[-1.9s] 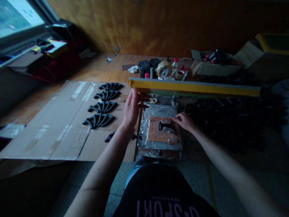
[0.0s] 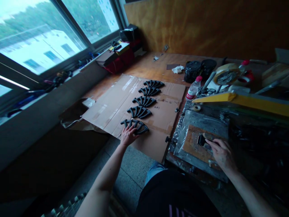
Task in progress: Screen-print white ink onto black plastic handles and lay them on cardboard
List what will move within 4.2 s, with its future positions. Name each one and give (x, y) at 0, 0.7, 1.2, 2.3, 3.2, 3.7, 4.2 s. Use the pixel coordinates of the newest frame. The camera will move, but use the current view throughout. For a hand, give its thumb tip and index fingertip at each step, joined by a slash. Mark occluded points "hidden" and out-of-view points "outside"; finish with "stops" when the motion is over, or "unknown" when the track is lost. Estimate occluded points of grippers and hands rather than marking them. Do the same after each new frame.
hinged printing screen frame: (239, 107) (239, 107) (209, 143) (223, 147) outside outside (242, 154)
ink-covered squeegee: hidden hidden (222, 122) (225, 119) hidden hidden (228, 118)
black plastic handle: (205, 141) (222, 148) hidden hidden hidden (222, 165) (222, 165)
left hand: (139, 135)/(138, 128) (175, 107)/(174, 100) (188, 137)/(184, 131) (189, 131)/(187, 128) unknown
right hand: (213, 146)/(206, 141) (207, 157)/(203, 152) (236, 126)/(245, 115) (236, 116)/(241, 105) (255, 155)/(252, 150) (227, 145)/(222, 141) unknown

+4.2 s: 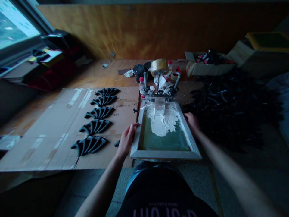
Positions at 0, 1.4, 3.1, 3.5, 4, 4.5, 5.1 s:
hinged printing screen frame: (164, 128) (166, 112) (163, 129) (160, 128) (161, 129) (172, 103) (171, 96)
ink-covered squeegee: (159, 105) (159, 105) (159, 105) (158, 129) (160, 128) (163, 89) (163, 89)
black plastic handle: hidden hidden hidden hidden hidden (162, 128) (113, 151)
left hand: (133, 125)/(138, 124) (125, 108)/(135, 108) (131, 126)/(138, 123) (142, 135)/(140, 130) (141, 134)/(139, 130) (122, 101)/(133, 99) (118, 146)/(122, 150)

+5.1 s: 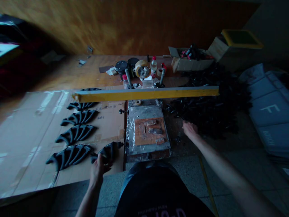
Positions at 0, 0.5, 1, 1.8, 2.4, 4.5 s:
hinged printing screen frame: (147, 96) (147, 96) (149, 129) (149, 128) (150, 110) (150, 128)
ink-covered squeegee: (148, 84) (148, 84) (148, 84) (145, 133) (143, 94) (143, 94)
black plastic handle: hidden (156, 126) hidden hidden (89, 164) (89, 164)
left hand: (105, 153)/(111, 156) (109, 125)/(112, 128) (118, 130)/(125, 126) (130, 136)/(127, 131) (101, 109)/(116, 106) (119, 133)/(126, 130)
right hand: (181, 128)/(180, 126) (161, 124)/(157, 122) (169, 112)/(166, 109) (152, 131)/(149, 133) (168, 101)/(168, 102) (169, 113)/(166, 112)

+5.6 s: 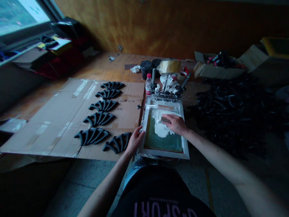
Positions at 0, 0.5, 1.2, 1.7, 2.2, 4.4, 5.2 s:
hinged printing screen frame: (164, 128) (184, 105) (160, 92) stops
ink-covered squeegee: (163, 119) (169, 87) stops
black plastic handle: (127, 139) (127, 139) (126, 139) (127, 138) (128, 137) (140, 86) (140, 86)
black plastic handle: (122, 142) (122, 142) (122, 142) (122, 142) (121, 139) (136, 86) (136, 86)
black plastic handle: (116, 144) (116, 144) (116, 144) (116, 144) (115, 141) (132, 86) (132, 86)
black plastic handle: (110, 146) (110, 146) (110, 146) (110, 146) (109, 143) (128, 86) (128, 86)
black plastic handle: hidden (166, 127) (102, 153) (105, 150) (105, 149) (125, 86) (125, 86)
left hand: (144, 131)/(143, 127) (134, 94)/(144, 96) (107, 151)/(114, 154) (111, 151)/(108, 153) (127, 147)/(121, 142) (126, 128)/(121, 124) (127, 129)/(124, 127)
right hand: (163, 124)/(161, 119) (182, 115)/(183, 116) (128, 150)/(128, 146) (126, 159)/(123, 153) (138, 153)/(136, 150) (222, 141)/(230, 143) (209, 133)/(212, 130)

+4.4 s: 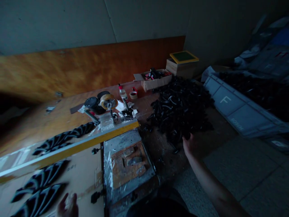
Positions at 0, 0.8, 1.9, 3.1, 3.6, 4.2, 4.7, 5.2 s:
hinged printing screen frame: (84, 143) (84, 143) (121, 160) (127, 159) (120, 127) (131, 118) (131, 118) (130, 136)
ink-covered squeegee: (107, 121) (107, 121) (107, 121) (110, 141) (103, 120) stops
black plastic handle: hidden hidden hidden hidden (128, 157) (87, 182) (89, 184) (89, 184)
black plastic handle: hidden hidden hidden hidden hidden hidden (124, 161) (130, 157)
left hand: (78, 193)/(71, 192) (78, 195)/(76, 193) (71, 181)/(88, 172) (90, 180)/(94, 170) (63, 164)/(81, 157) (90, 182)/(90, 188) (30, 168)/(64, 155) (24, 181)/(61, 164)
right hand: (183, 136)/(190, 133) (165, 139)/(167, 134) (141, 139)/(141, 141) (115, 139)/(111, 130) (131, 157)/(133, 155) (161, 138)/(166, 135) (126, 162)/(121, 162) (139, 147)/(137, 145)

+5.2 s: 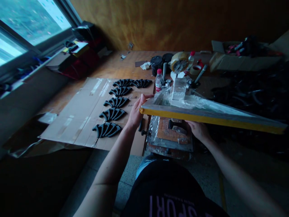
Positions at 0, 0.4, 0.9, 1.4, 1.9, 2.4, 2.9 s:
hinged printing screen frame: (194, 108) (176, 126) (175, 125) (177, 126) (204, 94) stops
ink-covered squeegee: (179, 89) (179, 89) (179, 126) (176, 105) (181, 78) (181, 78) hidden
black plastic handle: (177, 125) hidden hidden hidden (175, 125) (155, 127) (128, 130)
left hand: (142, 95)/(152, 97) (155, 125)/(153, 118) (155, 126)/(153, 120) (153, 121)/(152, 117) (148, 91)/(154, 90) (161, 129)/(162, 133) (130, 132)/(131, 136)
right hand: (191, 123)/(187, 120) (183, 105)/(186, 93) (180, 129)/(176, 132) (174, 109)/(173, 100) (182, 123)/(185, 124) (162, 135)/(162, 136) (176, 135)/(176, 135)

